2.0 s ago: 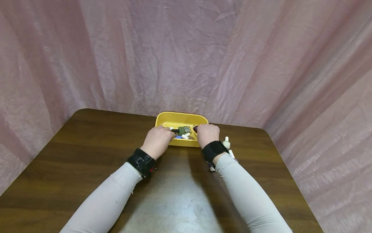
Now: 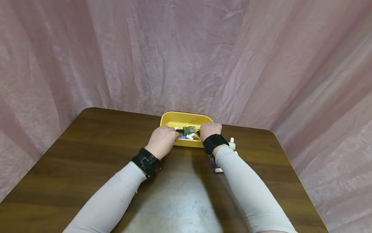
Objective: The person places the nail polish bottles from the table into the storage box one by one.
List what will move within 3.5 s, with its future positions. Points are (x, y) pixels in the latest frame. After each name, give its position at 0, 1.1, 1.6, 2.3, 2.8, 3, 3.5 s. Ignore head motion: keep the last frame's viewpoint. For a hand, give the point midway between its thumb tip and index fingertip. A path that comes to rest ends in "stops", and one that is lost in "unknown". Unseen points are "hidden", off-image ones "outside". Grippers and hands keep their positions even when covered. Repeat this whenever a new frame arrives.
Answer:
right hand: (201, 134) (202, 134) (201, 133) (206, 131) (216, 134) (219, 135) unknown

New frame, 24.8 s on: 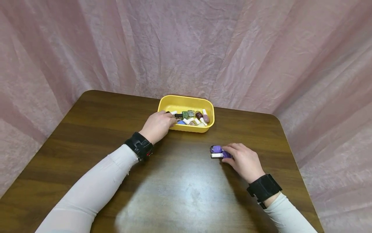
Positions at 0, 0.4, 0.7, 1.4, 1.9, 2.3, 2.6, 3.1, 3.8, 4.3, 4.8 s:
purple nail polish bottle: (222, 155) (222, 156) (222, 156) (223, 157) (222, 157) (222, 156) (223, 156) (222, 150) (216, 141) (211, 135) (207, 129)
right hand: (220, 154) (220, 156) (221, 157) (222, 157) (222, 157) (221, 157) (222, 157) (222, 151) (215, 143) (210, 136) (207, 131)

